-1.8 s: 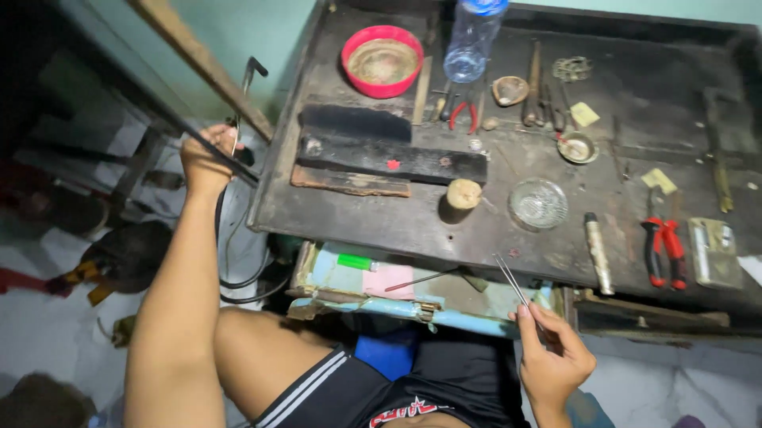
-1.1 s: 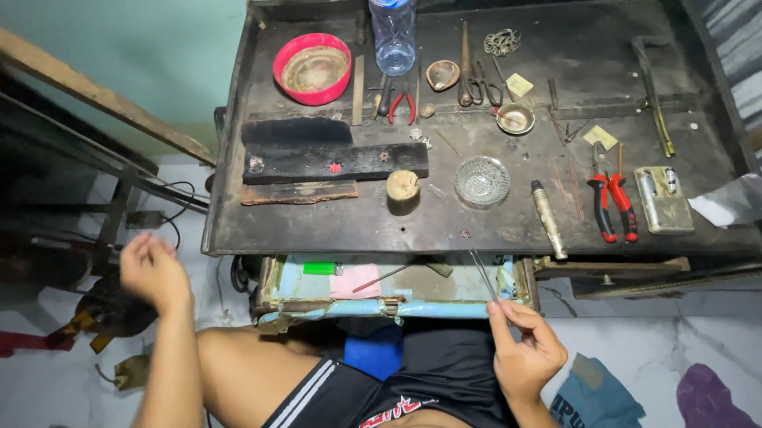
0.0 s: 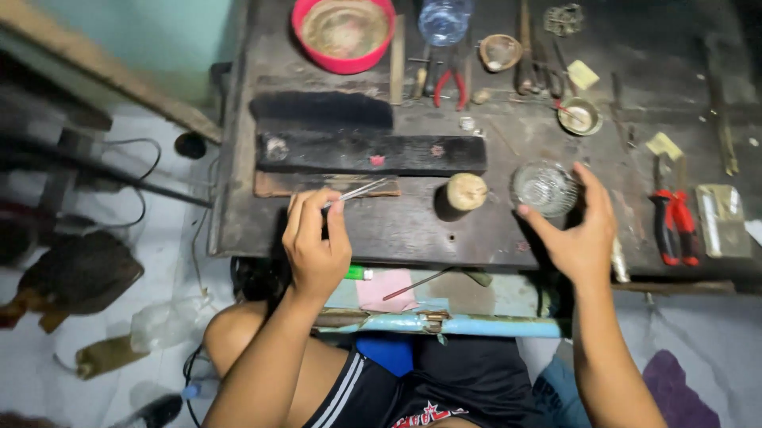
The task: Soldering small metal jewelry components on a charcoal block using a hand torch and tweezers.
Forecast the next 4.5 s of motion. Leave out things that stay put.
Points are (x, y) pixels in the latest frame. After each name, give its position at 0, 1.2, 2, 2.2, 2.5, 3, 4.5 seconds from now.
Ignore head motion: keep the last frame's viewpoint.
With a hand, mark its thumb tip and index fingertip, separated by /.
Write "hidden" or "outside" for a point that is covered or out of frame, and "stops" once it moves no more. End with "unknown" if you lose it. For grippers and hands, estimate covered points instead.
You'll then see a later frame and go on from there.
steel tweezers: (355, 193) (344, 146) stops
left hand: (335, 199)/(339, 198) (317, 151)/(335, 146) (319, 153)/(335, 150) (310, 153)/(331, 148) (308, 149)/(324, 147) (315, 156)/(327, 153) (313, 150)/(328, 148)
right hand: (524, 211)/(578, 164) (514, 283)/(514, 299) stops

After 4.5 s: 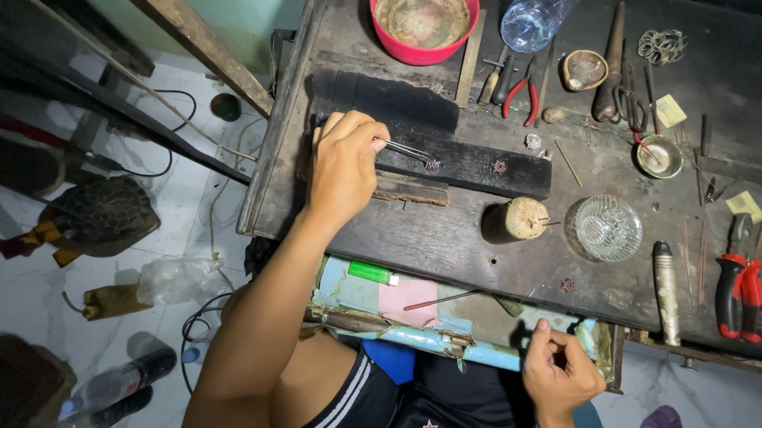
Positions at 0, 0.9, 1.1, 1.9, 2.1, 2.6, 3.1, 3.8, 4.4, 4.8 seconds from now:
steel tweezers: (399, 147) (410, 152) (434, 181) (423, 255) (411, 259) (384, 253) (393, 252) (399, 256) stops
ribbed clear glass dish: (605, 228) (605, 228) (605, 228) (574, 251) (558, 279) (459, 264) (442, 246) stops
left hand: (369, 144)/(385, 145) (388, 159)/(392, 152) (409, 189)/(416, 186) (409, 261)/(409, 261) (404, 262)/(404, 259) (382, 253)/(382, 256) (391, 251)/(387, 259) (394, 258)/(396, 261) stops
right hand: (548, 322)/(545, 339) (598, 309)/(600, 312) (584, 256)/(678, 222) (547, 267)/(637, 216) (534, 299)/(622, 244) (438, 295)/(488, 225) (425, 271)/(473, 217) (423, 268)/(469, 220) stops

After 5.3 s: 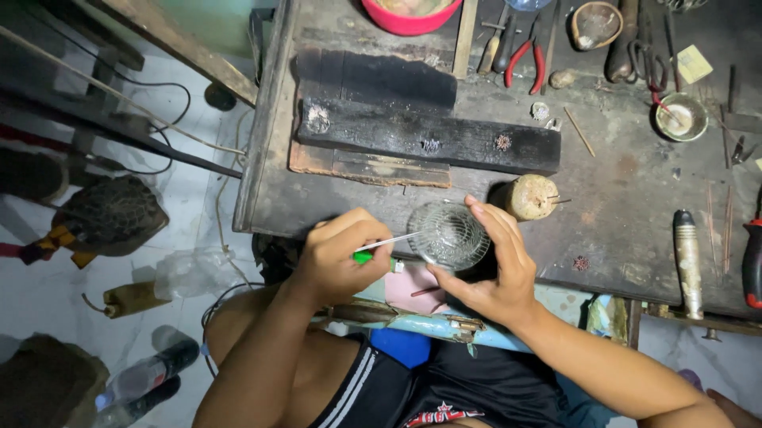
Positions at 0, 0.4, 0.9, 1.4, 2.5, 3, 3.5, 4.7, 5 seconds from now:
steel tweezers: (387, 241) (356, 180) (383, 137) (386, 143) (402, 149) stops
ribbed clear glass dish: (448, 235) (485, 270) (631, 219) (627, 194) stops
left hand: (389, 237)/(389, 244) (350, 180)/(350, 186) (369, 137)/(369, 144) (364, 142)/(371, 146) (385, 149)/(398, 145) stops
right hand: (429, 262)/(473, 209) (466, 305)/(515, 241) (603, 238)/(703, 193) (623, 214)/(704, 197) (356, 258)/(389, 170) (352, 265)/(385, 169) stops

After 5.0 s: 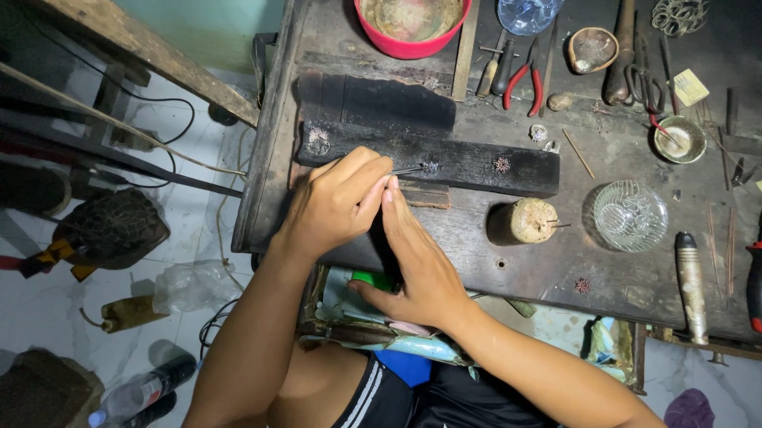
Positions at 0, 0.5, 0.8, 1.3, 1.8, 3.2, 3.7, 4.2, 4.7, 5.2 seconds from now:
metal hand torch with bent nozzle: (258, 63) (258, 63) (258, 63) (258, 63) (258, 63) (258, 63) (257, 73) outside outside (564, 382)
steel tweezers: (401, 170) (401, 170) (401, 171) (401, 170) (401, 171) (402, 237) stops
left hand: (383, 174)/(398, 166) (383, 176)/(396, 168) (384, 176)/(397, 167) (383, 175)/(396, 166) (383, 175)/(396, 167) (37, 215)/(63, 205) (241, 139)/(241, 132) (224, 379)/(239, 387) (364, 381)/(369, 378) (389, 295)/(386, 275)
right hand: (349, 283)/(383, 193) (350, 283)/(384, 193) (350, 283)/(383, 192) (350, 283)/(383, 192) (351, 282)/(383, 193) (406, 393)/(432, 399) (471, 409)/(486, 427) outside/(350, 412) (386, 409)/(378, 413) (464, 386)/(450, 358)

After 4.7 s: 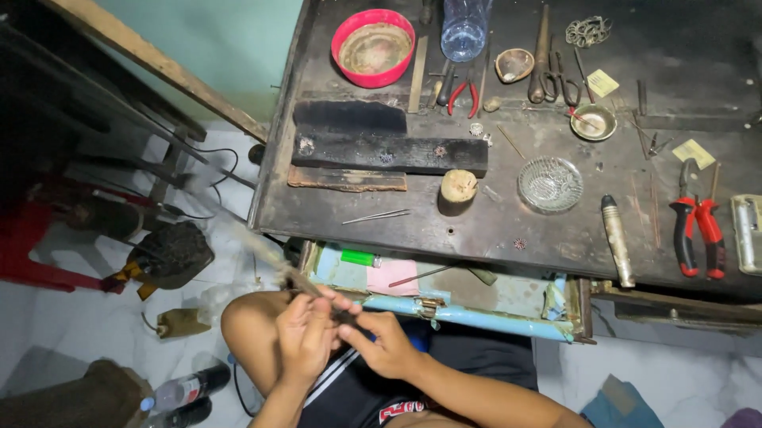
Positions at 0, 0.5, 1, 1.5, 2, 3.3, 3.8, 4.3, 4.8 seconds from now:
metal hand torch with bent nozzle: (286, 271) (423, 257) (414, 256) (384, 259) (381, 260) (306, 222) (303, 206) (308, 216) (300, 219)
green lighter: (360, 258) (363, 262) (382, 237) (398, 208) (404, 210) (333, 263) stops
left hand: (322, 303)/(330, 307) (367, 270)/(365, 255) (375, 222)/(386, 227) (380, 178)/(404, 203) (392, 191)/(395, 219) (333, 275)/(332, 258) (334, 267)/(332, 257) (338, 271)/(335, 262) (331, 273)/(330, 262)
right hand: (341, 329)/(339, 336) (405, 314)/(396, 297) (418, 328)/(442, 281) (395, 330)/(423, 279) (391, 329)/(420, 276) (345, 295)/(349, 301) (327, 295)/(328, 298) (335, 331)/(334, 330) (365, 350)/(358, 350)

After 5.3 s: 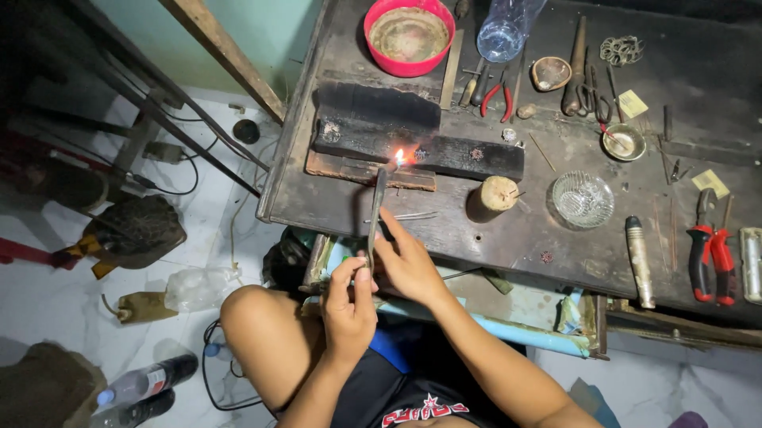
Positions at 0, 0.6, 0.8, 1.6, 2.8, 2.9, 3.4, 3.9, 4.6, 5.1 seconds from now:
metal hand torch with bent nozzle: (373, 228) (384, 228) (388, 225) (384, 221) stops
steel tweezers: (405, 216) (445, 253) (460, 217) (448, 187) stops
left hand: (363, 275)/(363, 261) (374, 272)/(374, 261) stops
right hand: (378, 238)/(379, 211) (430, 278)/(451, 258) (453, 240)/(458, 229) (452, 199)/(456, 195) stops

